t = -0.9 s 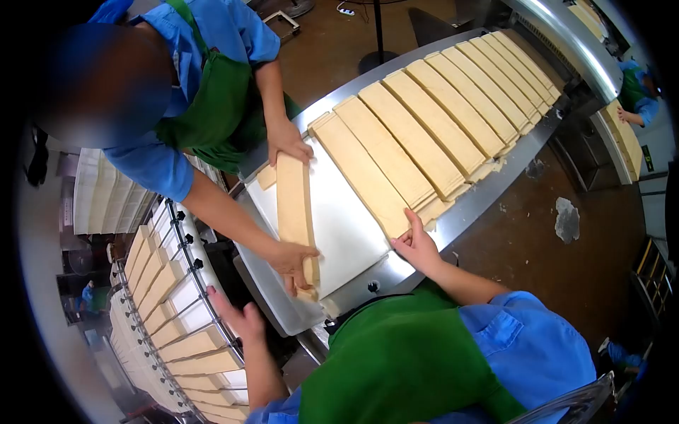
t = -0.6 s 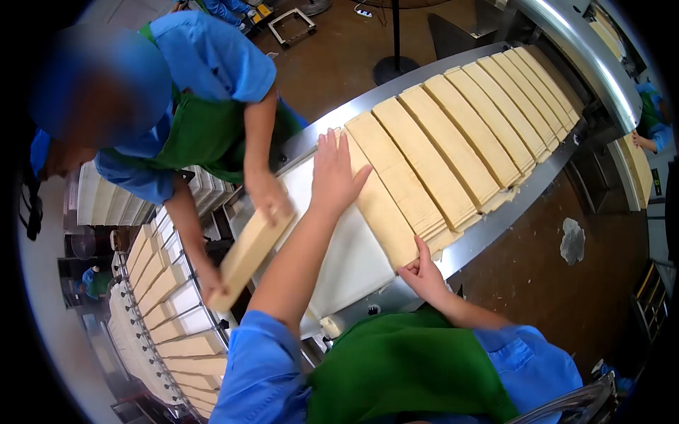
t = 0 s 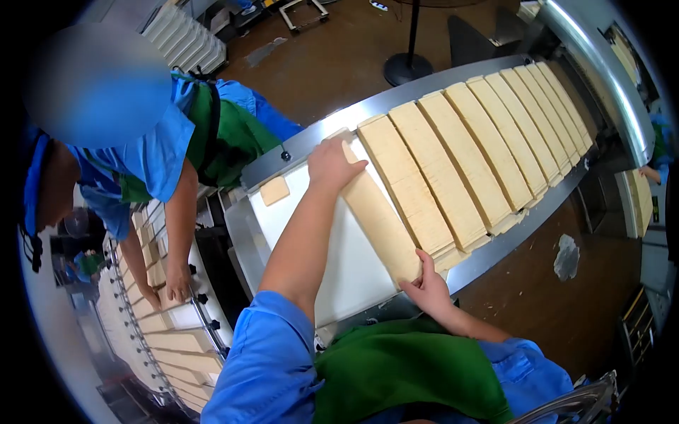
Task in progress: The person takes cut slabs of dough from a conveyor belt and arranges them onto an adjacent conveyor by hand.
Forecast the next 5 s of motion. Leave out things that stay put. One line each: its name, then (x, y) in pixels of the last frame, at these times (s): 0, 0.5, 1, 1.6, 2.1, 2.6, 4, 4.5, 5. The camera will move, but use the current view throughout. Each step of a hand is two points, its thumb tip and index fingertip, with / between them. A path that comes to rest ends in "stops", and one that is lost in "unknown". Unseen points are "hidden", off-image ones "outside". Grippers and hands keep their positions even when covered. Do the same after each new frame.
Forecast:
long dough slab: (377, 215) (319, 272) (234, 386) (222, 385) (209, 388) stops
long dough slab: (439, 174) (439, 174) (439, 174) (439, 174) (439, 174) (439, 174) (417, 196) (339, 257) (272, 353)
left hand: (363, 164)/(338, 145) (295, 295)/(270, 256) (225, 394)/(199, 385) (205, 376)/(198, 372) (234, 399)/(217, 387) (233, 386)/(230, 382) (404, 141)/(380, 124) (297, 248)/(268, 231) (248, 373)/(222, 366)
right hand: (401, 285)/(419, 251) (374, 295)/(378, 256) (271, 394)/(249, 375) (235, 405)/(224, 386) (236, 394)/(224, 379) (312, 352)/(308, 329) (435, 257)/(457, 226) (396, 292)/(401, 245) (325, 365)/(302, 342)

